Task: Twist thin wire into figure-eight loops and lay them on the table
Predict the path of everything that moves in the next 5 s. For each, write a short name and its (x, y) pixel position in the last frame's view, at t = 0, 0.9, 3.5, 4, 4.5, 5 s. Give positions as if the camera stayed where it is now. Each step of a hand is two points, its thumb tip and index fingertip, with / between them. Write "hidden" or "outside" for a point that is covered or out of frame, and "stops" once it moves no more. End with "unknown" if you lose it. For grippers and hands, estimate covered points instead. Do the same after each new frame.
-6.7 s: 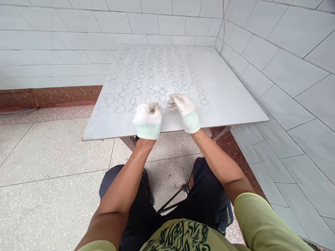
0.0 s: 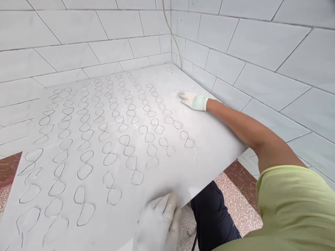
thin wire piece: (178, 94) (213, 150) (129, 212) (120, 218) (125, 216) (128, 208)
left hand: (168, 204)/(177, 198) (172, 204)/(170, 187) (127, 223)/(137, 219) (111, 238)/(118, 216) (117, 235)/(125, 212) (126, 229)/(127, 204)
right hand: (185, 102)/(180, 100) (222, 162)/(214, 163) (132, 217)/(140, 215) (124, 219)/(123, 209) (127, 228)/(134, 217) (129, 217)/(133, 211)

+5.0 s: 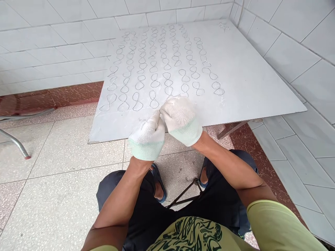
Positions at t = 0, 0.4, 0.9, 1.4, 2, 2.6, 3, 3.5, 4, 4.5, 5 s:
left hand: (156, 119)/(158, 111) (154, 118)/(156, 110) (154, 118)/(157, 111) (154, 118)/(157, 111) (155, 121)/(157, 113) (154, 118)/(156, 110) (151, 115)/(160, 115) (166, 117)/(162, 126) (155, 111)/(155, 115) (155, 112)/(153, 120) (158, 114)/(155, 124)
right hand: (160, 109)/(161, 115) (160, 105)/(160, 115) (162, 109)/(159, 115) (165, 109)/(156, 101) (164, 109)/(156, 115) (165, 110)/(156, 107) (159, 114)/(165, 124) (163, 112)/(170, 120) (165, 90)/(167, 100) (157, 113)/(166, 126) (168, 117)/(165, 120)

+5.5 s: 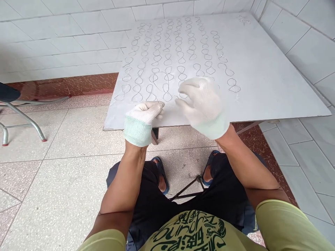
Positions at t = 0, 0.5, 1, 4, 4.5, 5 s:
thin wire piece: (169, 102) (167, 106) (173, 113) (169, 105) stops
left hand: (163, 103)/(161, 113) (164, 108)/(161, 118) (169, 115)/(165, 123) unknown

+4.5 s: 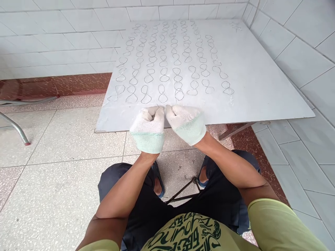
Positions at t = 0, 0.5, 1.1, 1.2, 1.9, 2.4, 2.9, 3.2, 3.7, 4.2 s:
left hand: (160, 108)/(163, 115) (158, 112)/(161, 110) (162, 114)/(163, 114) (162, 114)/(162, 115) (158, 112)/(159, 112) (159, 113)/(163, 114) (162, 114)/(164, 109) (162, 112)/(165, 113) (158, 103)/(157, 112) (166, 105)/(163, 115)
right hand: (168, 108)/(168, 114) (170, 106)/(170, 112) (167, 109)/(165, 116) (166, 110)/(164, 116) (165, 117)/(162, 121) (163, 116)/(160, 121) (173, 116)/(169, 119) (169, 119)/(166, 119) (170, 110)/(171, 119) (168, 114)/(167, 120)

